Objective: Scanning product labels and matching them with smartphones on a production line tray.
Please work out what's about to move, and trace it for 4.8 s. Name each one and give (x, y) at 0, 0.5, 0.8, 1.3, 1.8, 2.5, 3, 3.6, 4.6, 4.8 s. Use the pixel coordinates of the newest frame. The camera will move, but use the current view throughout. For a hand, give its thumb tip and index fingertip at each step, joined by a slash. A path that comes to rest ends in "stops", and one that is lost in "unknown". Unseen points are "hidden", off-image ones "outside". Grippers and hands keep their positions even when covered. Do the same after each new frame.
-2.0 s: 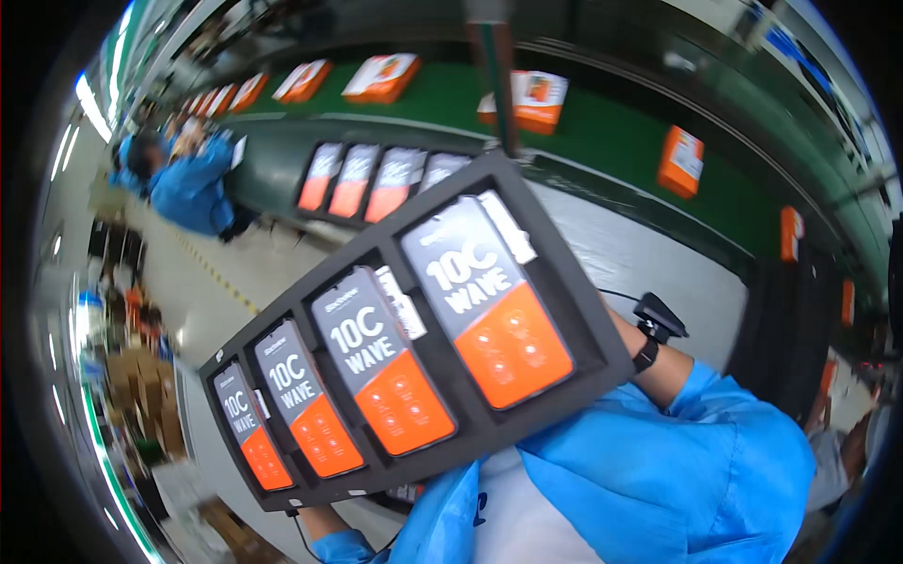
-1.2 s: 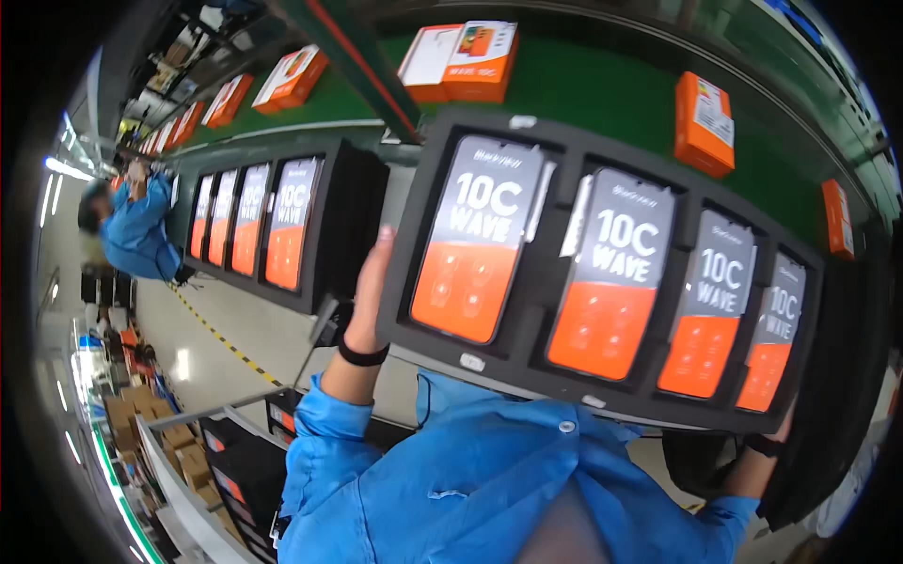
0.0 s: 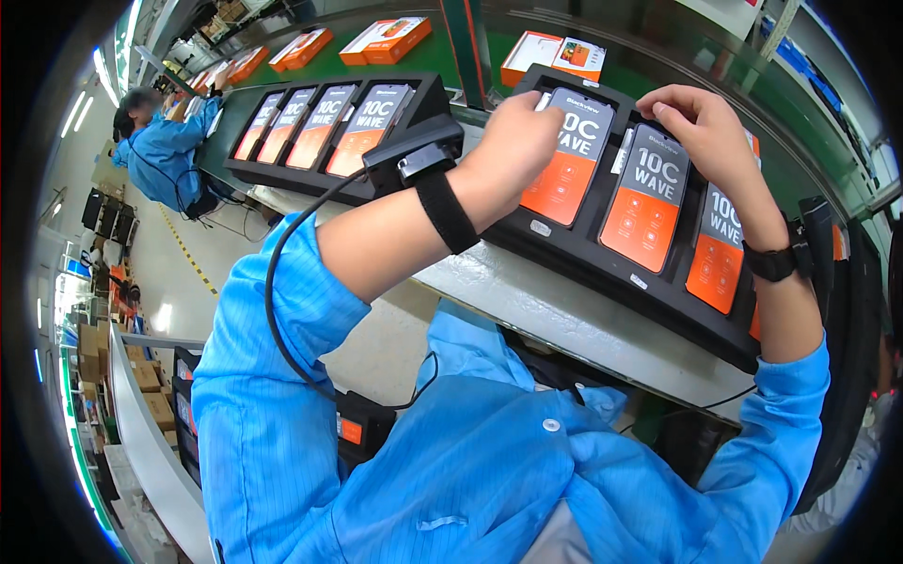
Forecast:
smartphone in gray-orange wrap: (567, 155) (460, 59) outside (580, 23) (604, 20) (604, 25) (643, 26) hidden hidden hidden
white barcode label: hidden (584, 136) (556, 127) (747, 95) (736, 78) (720, 44) (741, 34) (757, 49) (612, 36) (605, 42)
orange phone box base: (529, 58) (529, 58) (529, 58) (529, 58) (573, 58) (585, 44) (641, 29) (612, 66) (603, 80) (613, 44)
orange-white phone box lid: (578, 61) (578, 61) (578, 61) (578, 61) (578, 61) (578, 61) (635, 79) (605, 62) (597, 107) (606, 66)
left hand: (557, 117)/(558, 119) (493, 64)/(523, 75) outside (541, 46)/(551, 51) (573, 69)/(546, 50) (553, 77)/(532, 53) (646, 111)/(635, 87) (590, 81)/(589, 50) (579, 75)/(578, 73) (554, 6)/(569, 17)
right hand: (659, 108)/(646, 106) (620, 116)/(621, 109) (571, 143)/(593, 113) (753, 125)/(752, 114) (746, 114)/(747, 107) (727, 106)/(729, 90) (743, 89)/(745, 78) (755, 91)/(754, 79) (631, 82)/(630, 77) (640, 70)/(646, 59)

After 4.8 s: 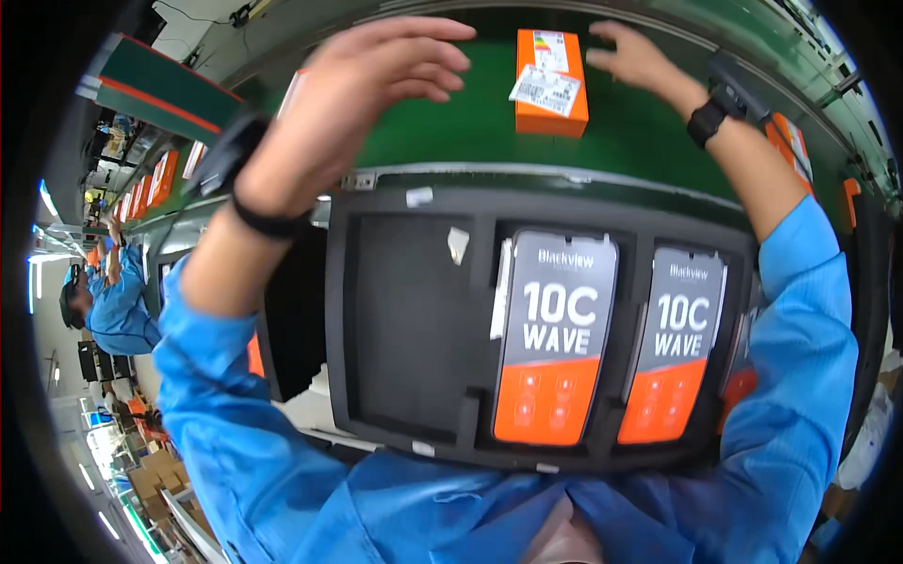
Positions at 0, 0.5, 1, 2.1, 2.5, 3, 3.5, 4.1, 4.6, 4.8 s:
black foam tray: (586, 336) (586, 336) (586, 336) (586, 336) (586, 336) (586, 336) (586, 336) (586, 336) (490, 316) (478, 312)
smartphone in gray-orange wrap: (555, 338) (532, 350) (462, 371) (343, 53) (340, 85) (333, 94) hidden hidden hidden hidden
white barcode label: hidden hidden (545, 387) (492, 369) (461, 360) (430, 356) (425, 354) (423, 336) (464, 113) (416, 67)
orange phone box base: (306, 110) (306, 110) (306, 110) (306, 110) (306, 110) (306, 110) (306, 110) (351, 118) (363, 90) (398, 105)
orange-white phone box lid: (301, 102) (301, 102) (301, 102) (301, 102) (301, 102) (397, 82) (332, 73) (359, 84) (365, 117) (389, 148)
left hand: (429, 50)/(464, 48) (494, 338)/(512, 328) (380, 342)/(396, 297) (325, 43)/(329, 42) (318, 78)/(322, 78) (422, 100)/(401, 62) (353, 78)/(336, 52) (387, 88)/(373, 57) (383, 65)/(390, 55) (370, 97)/(359, 81)
right hand: (584, 55)/(585, 32) (594, 140)/(582, 137) (680, 204)/(658, 184) (538, 367)/(520, 334) (504, 362)/(485, 335) (471, 349)/(457, 332) (469, 349)/(451, 330) (452, 337)/(433, 309) (562, 118)/(554, 93) (460, 54)/(461, 41)

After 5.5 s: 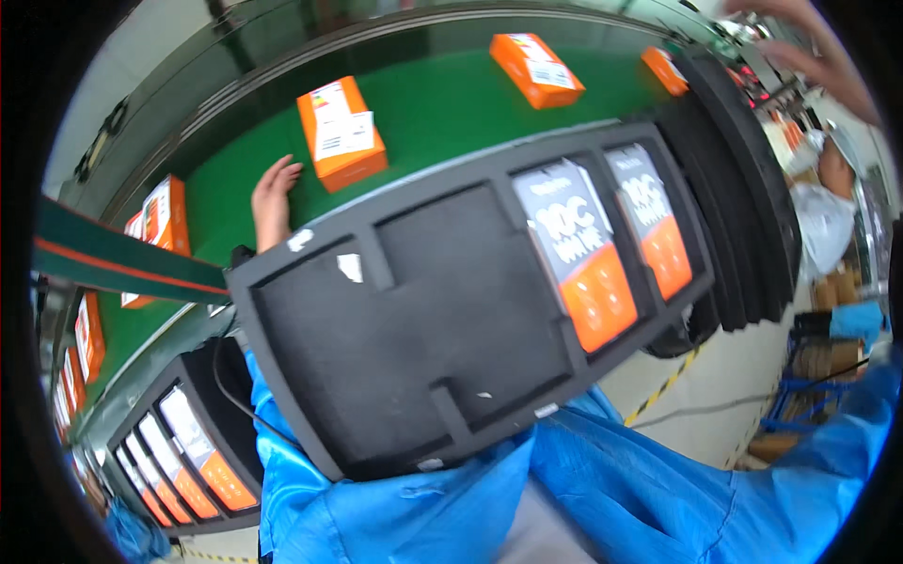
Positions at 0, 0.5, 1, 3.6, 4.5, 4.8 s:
black foam tray: (501, 289) (501, 249) (412, 319) stops
smartphone in gray-orange wrap: (576, 254) (576, 254) (571, 241) (130, 240) (172, 213) hidden
white barcode label: hidden hidden hidden (491, 286) (443, 293) (424, 307)
orange-white phone box lid: (165, 223) (165, 223) (165, 223) (165, 223) (222, 187) (199, 117)
left hand: (285, 169)/(290, 157) (221, 223)/(245, 187) (490, 310)/(505, 283) (128, 227)/(127, 231) (235, 160)/(213, 171) (215, 145)/(194, 140)
right hand: (734, 16)/outside (681, 278)/(657, 249) (618, 242)/(607, 262) (518, 260)/(510, 248) (456, 277)/(440, 265) (444, 292)/(426, 281)

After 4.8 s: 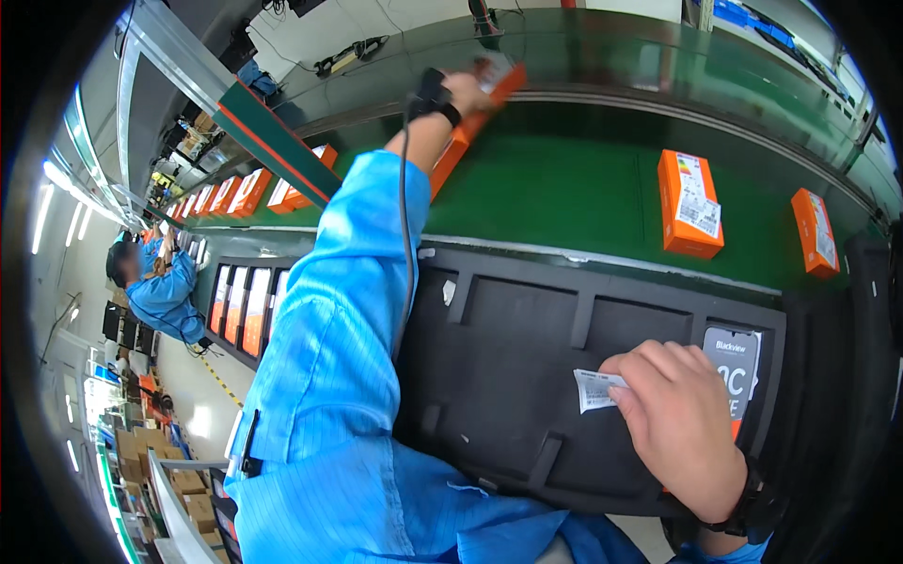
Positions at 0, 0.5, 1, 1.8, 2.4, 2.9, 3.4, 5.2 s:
black foam tray: (571, 381) (571, 381) (571, 381) (538, 372) (524, 375) (527, 351) (526, 331) (415, 336)
smartphone in gray-orange wrap: (728, 388) (728, 388) (728, 388) (728, 388) (728, 388) (728, 388) (728, 388) (519, 149)
white barcode label: (600, 389) (575, 380) (557, 369) (528, 259) (480, 192) stops
orange phone box base: (446, 162) (446, 162) (412, 187) (409, 177) (480, 187) stops
orange-white phone box lid: (490, 87) (433, 152) (437, 162) (422, 210) (479, 220) stops
left hand: (489, 118)/(470, 100) (439, 162)/(432, 122) (457, 176)/(442, 129) (448, 182)/(440, 156) (424, 202)/(435, 196) (423, 192)/(437, 186) (392, 189)/(408, 181) (359, 191)/(373, 186)
right hand: (627, 392)/(622, 375) (602, 380)/(598, 366) (570, 366)/(570, 354) (527, 229)/(536, 219) (477, 153)/(494, 137) unknown

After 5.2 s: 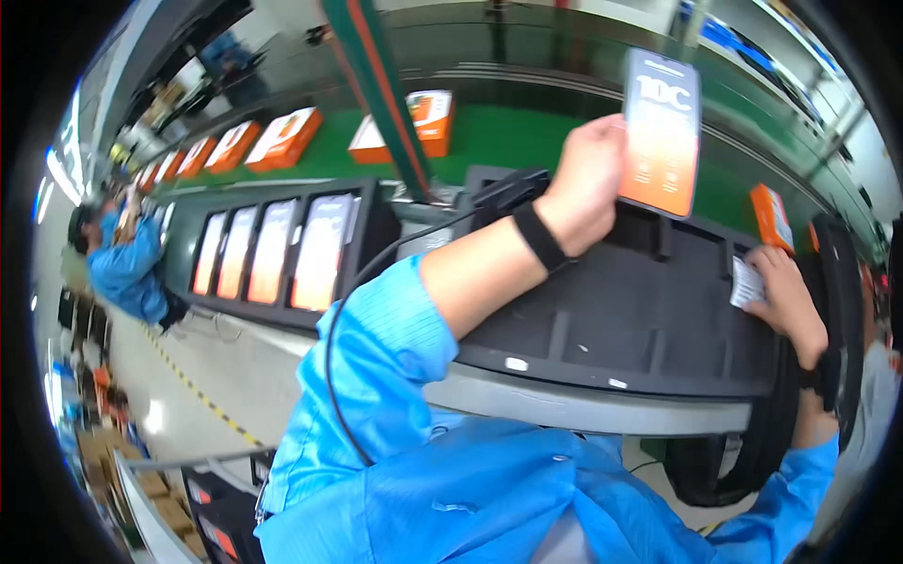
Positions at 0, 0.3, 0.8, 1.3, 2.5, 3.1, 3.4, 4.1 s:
smartphone in gray-orange wrap: (660, 134) (610, 118) (454, 35) (415, 99) (366, 117) (441, 81) hidden hidden
white barcode label: (746, 285) (753, 285) (632, 209) (558, 269) (503, 263) (502, 260) (502, 261) (524, 264)
orange phone box base: (370, 140) (370, 140) (370, 140) (370, 140) (370, 140) (370, 140) (370, 140) (432, 153)
orange-white phone box lid: (429, 123) (429, 123) (429, 123) (429, 123) (429, 123) (473, 117) (421, 105) (441, 121)
left hand: (628, 127)/(652, 129) (581, 108)/(608, 110) (445, 37)/(446, 41) (378, 97)/(371, 100) (329, 119)/(321, 124) (475, 135)/(461, 102) (420, 110)/(402, 80) (452, 136)/(436, 107)
right hand: (755, 309)/(754, 268) (756, 291)/(759, 259) (675, 174)/(663, 167) (604, 222)/(592, 221) (535, 217)/(525, 224) (525, 200)/(516, 207) (518, 209)/(512, 213) (532, 209)/(523, 208)

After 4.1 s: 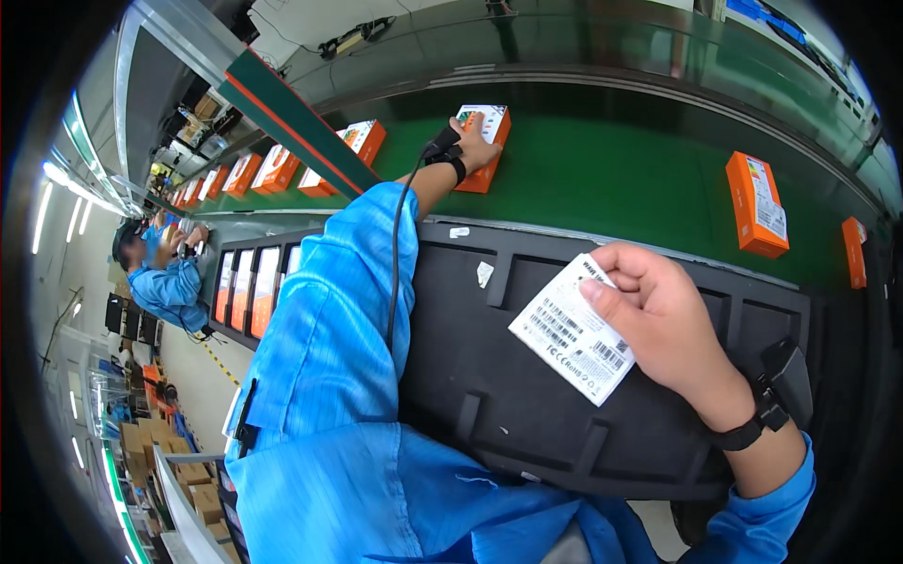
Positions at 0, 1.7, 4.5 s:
black foam tray: (607, 367) (506, 335) hidden
white barcode label: (576, 329) (594, 235) (594, 235)
orange phone box base: (477, 169) (567, 220) (567, 220)
left hand: (498, 149)/(478, 115) (461, 180)/(476, 173) outside

